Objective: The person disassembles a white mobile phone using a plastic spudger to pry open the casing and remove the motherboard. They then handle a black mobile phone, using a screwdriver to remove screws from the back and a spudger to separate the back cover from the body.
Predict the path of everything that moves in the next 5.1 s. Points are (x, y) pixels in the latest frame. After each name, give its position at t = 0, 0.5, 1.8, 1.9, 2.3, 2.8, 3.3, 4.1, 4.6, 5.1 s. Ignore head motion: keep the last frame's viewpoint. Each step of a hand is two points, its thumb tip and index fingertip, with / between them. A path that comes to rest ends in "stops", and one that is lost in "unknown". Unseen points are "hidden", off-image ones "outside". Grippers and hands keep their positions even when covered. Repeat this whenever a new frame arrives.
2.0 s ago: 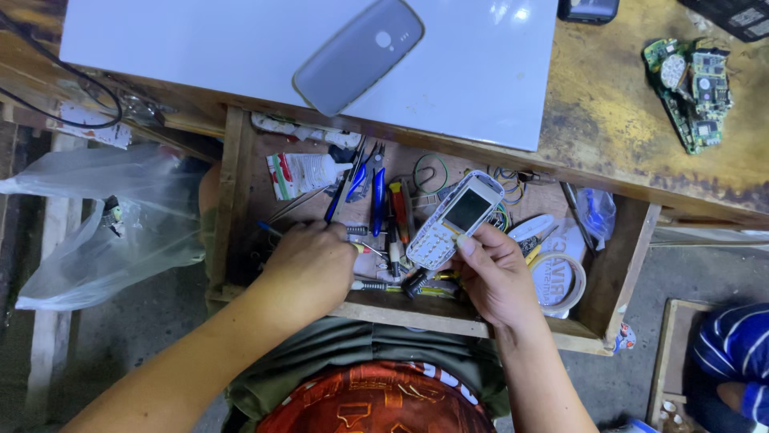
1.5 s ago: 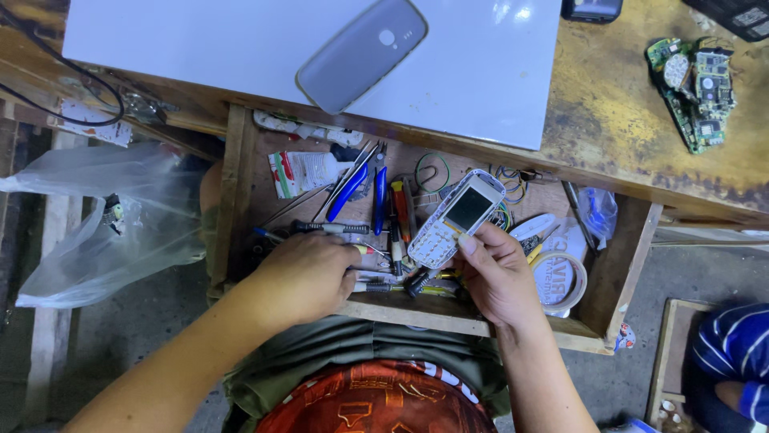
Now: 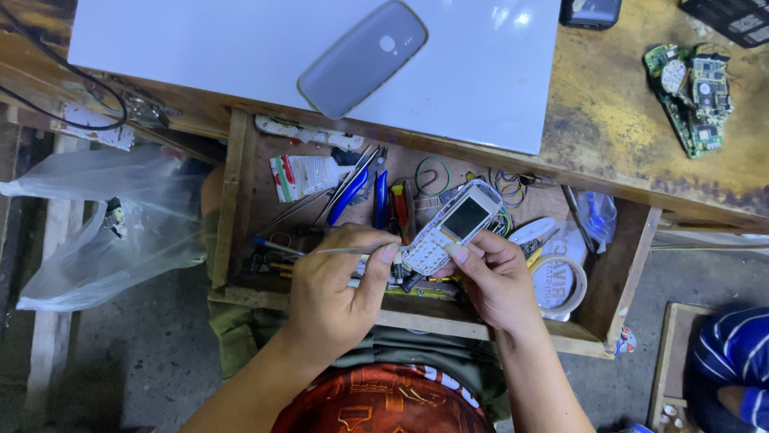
white phone's motherboard with screen and keypad: (452, 229) (448, 233) (445, 233) (444, 233) (463, 226) (462, 232) (456, 242) (471, 234) stops
flat grey spudger: (351, 250) (353, 229) (361, 237) (360, 239) (336, 254) (338, 253) (344, 268) (341, 263) (350, 268) (362, 252)
left hand: (388, 249)/(389, 241) (373, 232)/(386, 234) (383, 247)/(387, 245) (383, 248)/(387, 245) (379, 253)/(367, 245) (383, 247)/(368, 239) (385, 250)/(364, 249) (381, 249)/(365, 247) (393, 249)/(372, 252) (399, 253)/(387, 251)
right hand: (460, 252)/(446, 237) (459, 255)/(444, 240) (461, 253)/(443, 238) (461, 252)/(443, 240) (460, 250)/(456, 230) (454, 258)/(444, 239) (441, 268)/(434, 245) (453, 254)/(451, 231) (447, 260)/(450, 229) (449, 259)/(457, 225)

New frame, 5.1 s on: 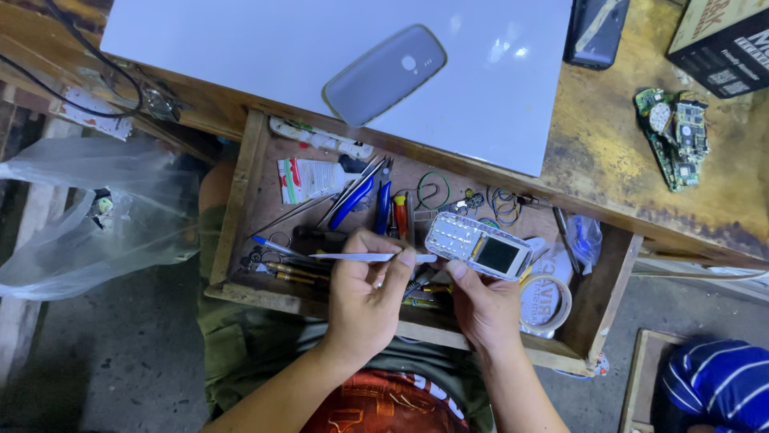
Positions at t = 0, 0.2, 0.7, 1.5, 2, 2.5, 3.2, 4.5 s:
white phone's motherboard with screen and keypad: (477, 247) (463, 258) (426, 252) (431, 255) (436, 251) (439, 250) (443, 246) (427, 265)
flat grey spudger: (373, 256) (360, 247) (358, 272) (359, 267) (359, 255) (364, 256) (372, 258) (346, 274)
left hand: (409, 259)/(397, 256) (398, 244)/(388, 244) (402, 258)/(388, 254) (399, 251)/(383, 254) (397, 247)/(387, 251) (407, 245)/(394, 250) (412, 247)/(400, 248) (389, 263)/(376, 262)
right hand: (454, 268)/(462, 236) (433, 281)/(444, 243) (407, 273)/(440, 217) (413, 272)/(456, 233) (413, 268)/(445, 233) (416, 267)/(455, 231) (424, 263)/(446, 226) (421, 280)/(442, 241)

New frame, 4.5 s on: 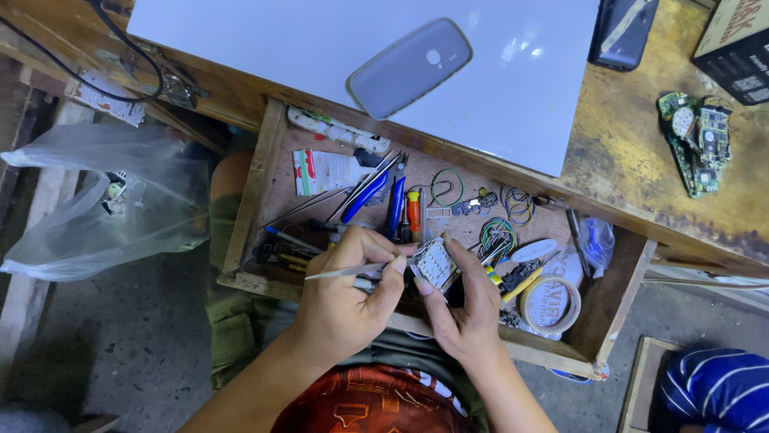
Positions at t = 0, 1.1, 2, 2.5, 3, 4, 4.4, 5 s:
white phone's motherboard with screen and keypad: (434, 265) (438, 259) (436, 269) (443, 257) (470, 248) (458, 256) (452, 261) (435, 286)
white plastic phone frame: hidden (416, 261) (398, 254) (400, 249) (438, 256) (393, 224) (369, 220) (374, 238)
left hand: (400, 260)/(387, 259) (402, 251)/(407, 255) (386, 254)/(387, 248) (380, 239)/(391, 241) (440, 297)/(414, 247) (381, 242)/(403, 233) (354, 235)/(386, 223) (343, 231)/(390, 244)
right hand: (426, 280)/(450, 241) (436, 278)/(443, 238) (422, 289)/(442, 249) (436, 272)/(446, 237) (466, 267)/(463, 234) (471, 260)/(457, 235) (464, 271)/(446, 243) (455, 299)/(427, 268)

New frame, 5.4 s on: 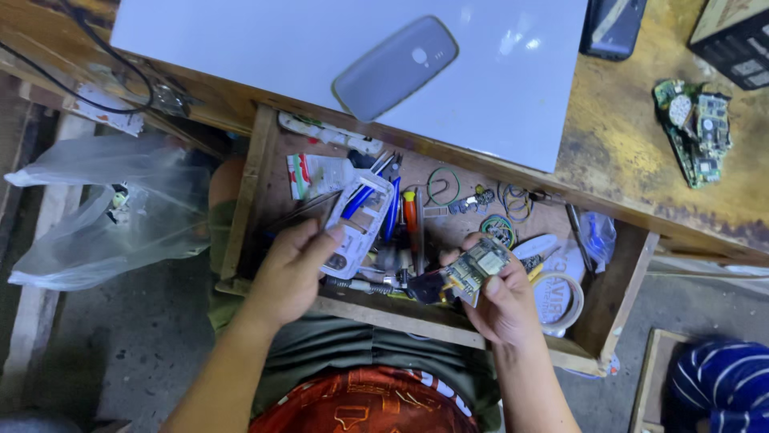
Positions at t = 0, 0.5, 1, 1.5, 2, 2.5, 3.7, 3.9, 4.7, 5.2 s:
white phone's motherboard with screen and keypad: (475, 267) (474, 266) (453, 259) (445, 274) (456, 257) (601, 244) (657, 88) stops
white plastic phone frame: (356, 224) (361, 236) (366, 236) (366, 236) (366, 236) (366, 236) (371, 231) (371, 227) hidden hidden
grey phone back cover: (395, 67) (395, 67) (395, 67) (395, 67) (395, 67) (395, 67) (395, 67) (395, 67) (397, 181) (365, 225)
small dark phone backing piece: (425, 286) (422, 282) (414, 284) (413, 311) (402, 309) (328, 243) (352, 238) (354, 231) hidden hidden
left hand: (339, 232)/(358, 228) (380, 258)/(347, 218) (420, 297)/(410, 286) (422, 319)/(403, 318) (407, 309)/(391, 315) (349, 234)/(332, 242) (358, 235)/(352, 229) (361, 238)/(349, 216) (366, 254)/(364, 237) (362, 245)/(335, 220)
right hand: (496, 284)/(469, 246) (495, 283)/(468, 243) (455, 268)/(438, 245) (435, 278)/(424, 286) (468, 246)/(448, 245) (581, 240)/(586, 231) (442, 249)/(443, 228) (423, 251)/(424, 234) (476, 238)/(483, 215) (627, 210)/(648, 187)

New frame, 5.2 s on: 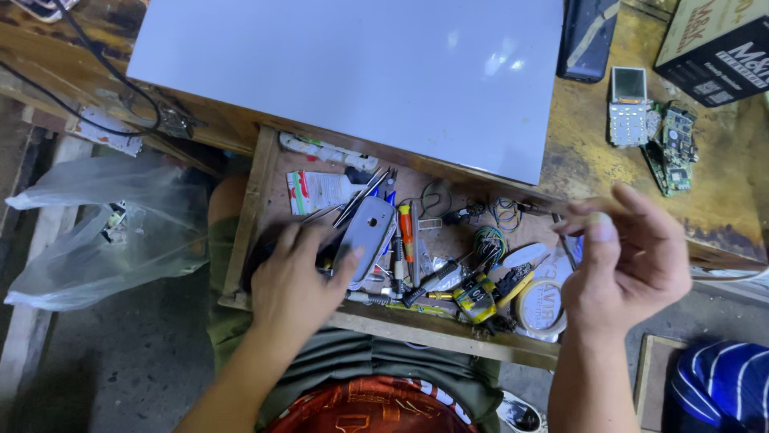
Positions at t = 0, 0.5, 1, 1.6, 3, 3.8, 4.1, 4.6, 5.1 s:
white plastic phone frame: hidden hidden (39, 207) (107, 246) hidden hidden hidden hidden hidden
grey phone back cover: (363, 241) (381, 247) outside hidden hidden hidden hidden hidden hidden
flat grey spudger: hidden hidden outside hidden hidden (372, 320) (381, 321) (366, 312) (376, 336)
black mobile phone with tape strip: (588, 37) (588, 37) (588, 37) (588, 37) (551, 192) (436, 270) (438, 266) (440, 267) (443, 271)
left hand: (361, 259)/(334, 236) (377, 266)/(356, 245) (16, 227)/(21, 230) (40, 270)/(91, 271) (304, 249)/(302, 240) (406, 314)/(406, 298) (415, 313)/(409, 300) (406, 305)/(400, 297) (419, 318)/(407, 312)
right hand: (602, 219)/(619, 197) (538, 224)/(549, 201) (462, 253)/(460, 240) (455, 252)/(453, 241) (557, 210)/(536, 176) (462, 256)/(437, 230) (453, 259)/(443, 228) (467, 248)/(430, 230) (474, 245)/(421, 236)

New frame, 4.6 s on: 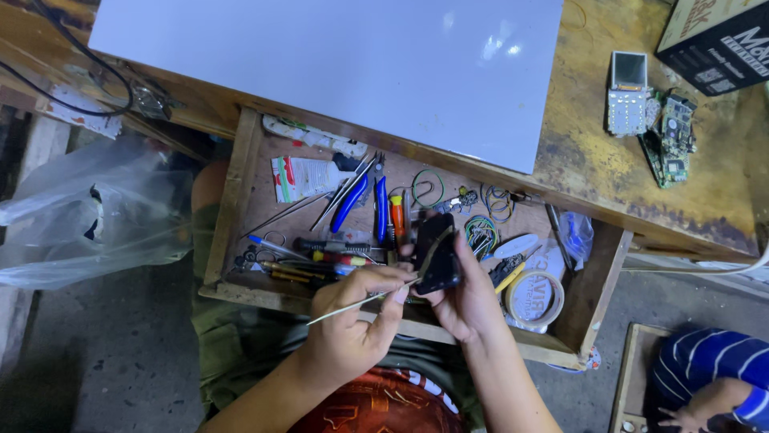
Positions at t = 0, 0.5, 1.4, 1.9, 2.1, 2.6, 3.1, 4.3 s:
flat grey spudger: (361, 302) (371, 326) (356, 264) (337, 254) (347, 259) (349, 266) (351, 269) (384, 291)
black mobile phone with tape strip: (436, 254) (439, 258) (449, 282) (423, 259) (424, 264) (430, 275) (450, 260) (440, 253)
left hand: (403, 294)/(396, 287) (415, 308)/(404, 302) (403, 268)/(394, 265) (388, 254)/(381, 248) (398, 259)/(388, 254) (401, 269)/(393, 265) (403, 270)/(395, 269) (409, 293)/(403, 262)
right hand: (465, 235)/(427, 216) (472, 232)/(417, 222) (476, 244)/(425, 225) (439, 273)/(424, 231) (427, 289)/(426, 234) (467, 287)/(426, 223) (481, 250)/(454, 206) (473, 253)/(490, 221)

